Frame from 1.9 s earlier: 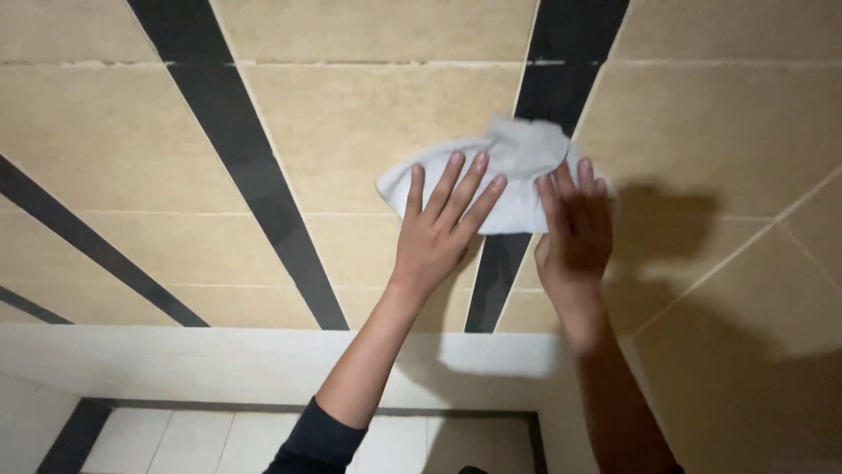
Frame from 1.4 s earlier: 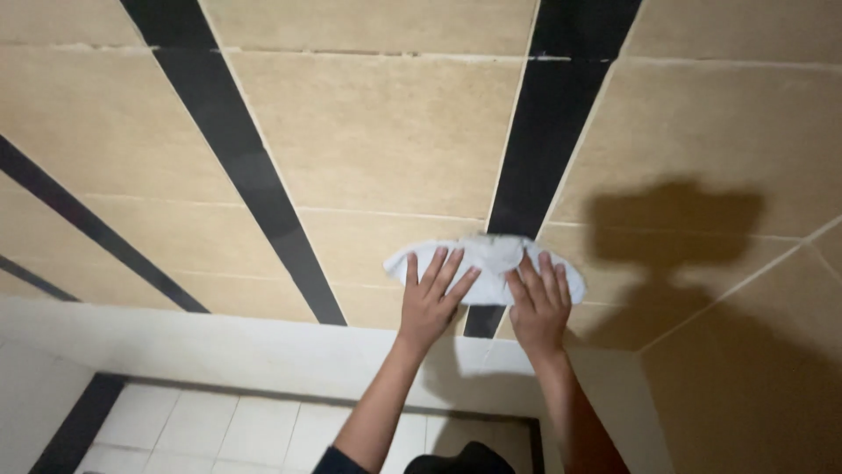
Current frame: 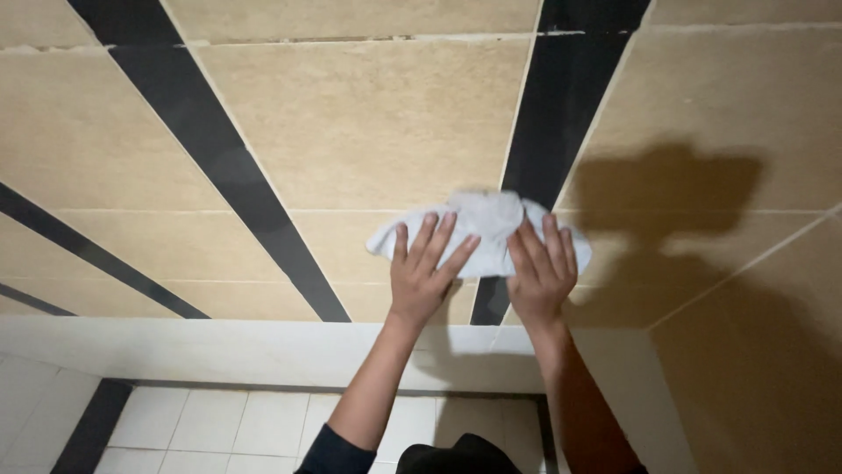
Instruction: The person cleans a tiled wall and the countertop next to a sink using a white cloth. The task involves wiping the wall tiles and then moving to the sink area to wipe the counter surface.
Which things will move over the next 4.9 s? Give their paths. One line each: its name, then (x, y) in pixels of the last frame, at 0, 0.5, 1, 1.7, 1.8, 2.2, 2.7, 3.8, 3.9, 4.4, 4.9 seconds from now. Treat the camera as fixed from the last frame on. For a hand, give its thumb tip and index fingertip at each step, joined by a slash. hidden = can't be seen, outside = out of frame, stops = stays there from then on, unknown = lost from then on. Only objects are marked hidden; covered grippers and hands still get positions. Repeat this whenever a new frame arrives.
white cloth: (482, 238) (482, 236) (481, 252) (460, 271) (457, 275) (454, 233) (454, 283) (482, 270) (483, 263) (474, 275) (477, 251)
left hand: (457, 254)/(475, 234) (459, 250)/(477, 234) (458, 270)/(476, 249) (432, 285)/(452, 270) (431, 288)/(450, 276) (429, 253)/(448, 235) (429, 291)/(451, 280) (457, 278)/(477, 268) (459, 273)/(478, 261) (448, 283)/(468, 273) (459, 269)/(474, 250)
right hand: (511, 245)/(510, 232) (515, 243)/(511, 231) (511, 262)/(510, 248) (490, 282)/(488, 274) (488, 285)/(486, 277) (497, 245)/(491, 231) (494, 296)/(487, 288) (512, 275)/(507, 269) (514, 269)/(509, 263) (504, 283)/(499, 273) (513, 262)/(507, 249)

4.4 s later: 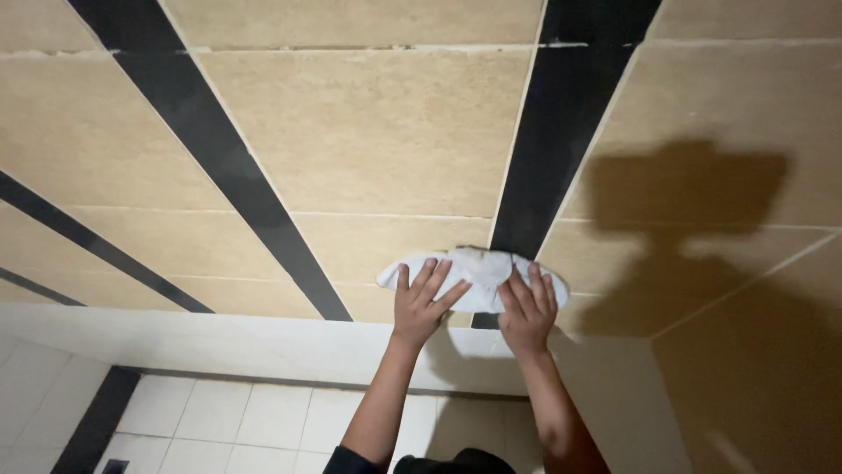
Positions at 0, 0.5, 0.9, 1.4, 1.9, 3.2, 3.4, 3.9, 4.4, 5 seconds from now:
white cloth: (475, 280) (478, 257) (474, 277) (480, 259) (470, 288) (458, 244) (455, 250) (454, 239) (447, 238) (445, 231)
left hand: (449, 288)/(468, 279) (459, 274)/(475, 256) (452, 287)/(470, 277) (458, 272)/(476, 257) (445, 299)/(465, 286) (445, 272)/(455, 241) (459, 284)/(452, 245) (456, 262)/(456, 240) (457, 259)/(460, 233) (451, 256)/(467, 227)
right hand: (505, 289)/(500, 279) (514, 269)/(508, 256) (510, 288)/(503, 278) (514, 265)/(510, 254) (505, 298)/(497, 289) (468, 278)/(497, 242) (472, 286)/(486, 244) (473, 261)/(493, 226) (468, 264)/(485, 225) (465, 268)/(476, 228)

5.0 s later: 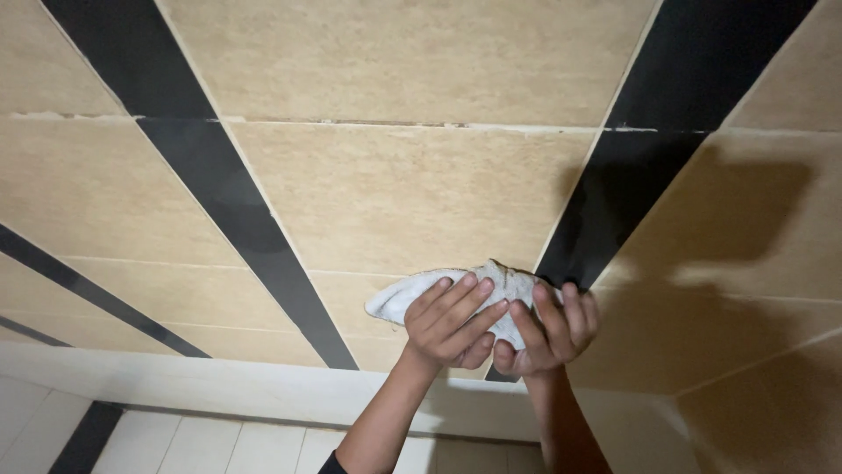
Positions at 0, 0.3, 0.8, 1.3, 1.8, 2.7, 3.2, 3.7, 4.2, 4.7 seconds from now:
white cloth: (482, 302) (486, 300) (485, 322) (498, 294) (491, 324) (487, 328) (495, 297) (482, 329) (496, 298) (484, 336)
left hand: (489, 331)/(505, 298) (495, 330)/(506, 296) (490, 347)/(497, 318) (506, 311)/(519, 276) (497, 347)/(503, 316) (492, 350)/(499, 320) (502, 319)/(513, 284) (489, 347)/(496, 318) (511, 317)/(520, 282) (496, 356)/(500, 328)
right hand: (503, 343)/(516, 299) (512, 332)/(519, 287) (505, 351)/(509, 314) (530, 314)/(534, 268) (512, 346)/(513, 311) (508, 350)/(511, 315) (526, 320)/(530, 275) (506, 348)/(508, 314) (530, 319)/(536, 275) (506, 356)/(509, 322)

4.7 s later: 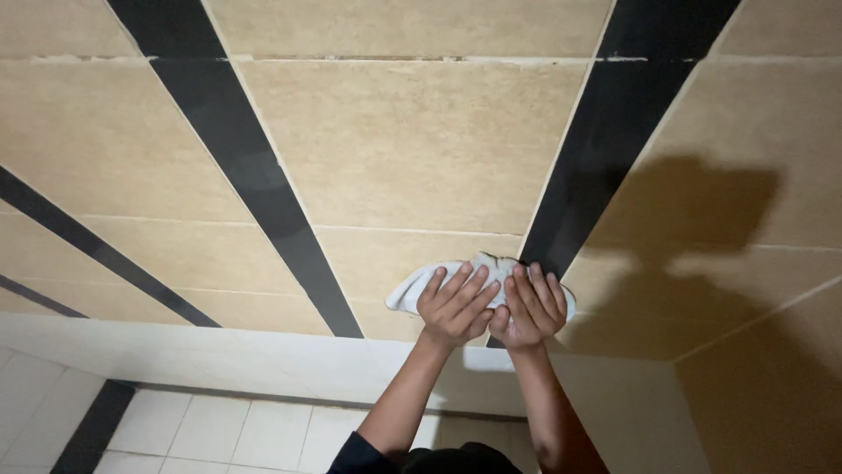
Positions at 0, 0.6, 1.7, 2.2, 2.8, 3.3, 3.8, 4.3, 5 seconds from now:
white cloth: (483, 287) (486, 255) (485, 279) (492, 249) (486, 279) (491, 266) (492, 275) (488, 284) (494, 269)
left hand: (494, 306)/(498, 279) (494, 272)/(504, 243) (494, 298)/(500, 271) (503, 266)/(512, 234) (496, 294)/(503, 266) (500, 280)/(507, 252) (500, 292)/(505, 263) (498, 302)/(504, 278) (504, 285)/(510, 256)
right hand: (503, 305)/(507, 273) (513, 274)/(517, 238) (507, 296)/(509, 268) (521, 265)/(525, 229) (509, 294)/(510, 263) (516, 281)/(518, 248) (514, 288)/(514, 260) (509, 302)/(512, 274) (518, 285)/(520, 255)

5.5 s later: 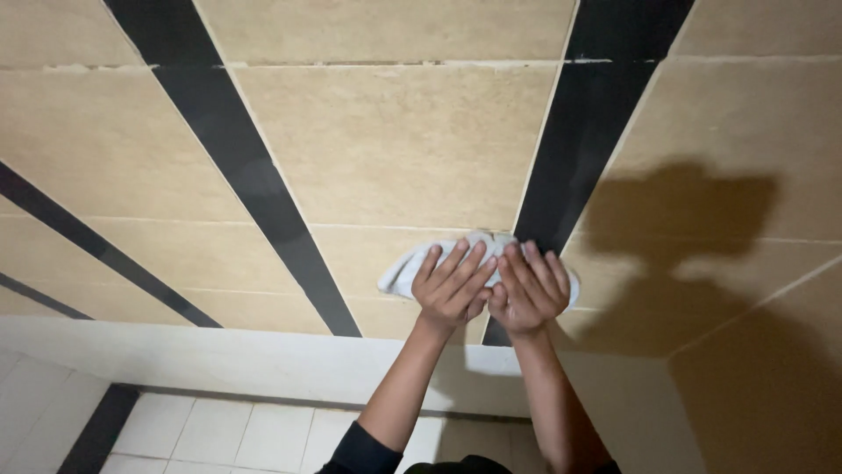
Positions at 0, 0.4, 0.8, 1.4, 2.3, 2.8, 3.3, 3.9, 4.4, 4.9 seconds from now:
white cloth: (480, 270) (483, 257) (482, 273) (485, 257) (439, 312) (368, 375) (267, 424) outside outside outside
left hand: (490, 286)/(494, 255) (491, 273)/(496, 244) (490, 288)/(495, 260) (497, 288)/(503, 246) (438, 321)/(456, 298) (367, 391)/(374, 352) (269, 439)/(266, 399) outside outside outside
right hand: (501, 281)/(501, 255) (505, 270)/(505, 243) (503, 285)/(502, 260) (507, 286)/(513, 244) (485, 310)/(472, 300) (407, 362)/(389, 346) (318, 402)/(288, 387) (203, 469)/(157, 469) outside outside

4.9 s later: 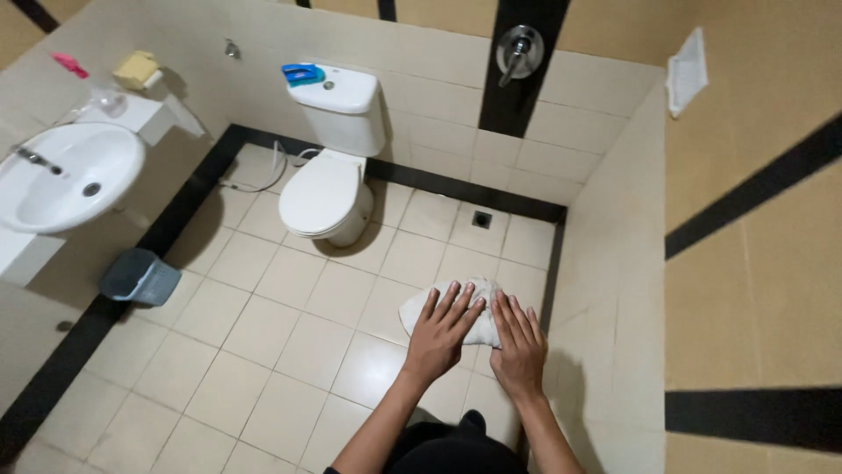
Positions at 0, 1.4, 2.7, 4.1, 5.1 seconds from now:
white cloth: (466, 312) (339, 180) (194, 126) outside outside
left hand: (454, 327)/(480, 298) (342, 204)/(345, 159) (213, 146)/(189, 102) (18, 180)/outside outside
right hand: (509, 335)/(494, 299) (382, 190)/(356, 160) (236, 122)/(202, 100) (23, 150)/outside outside

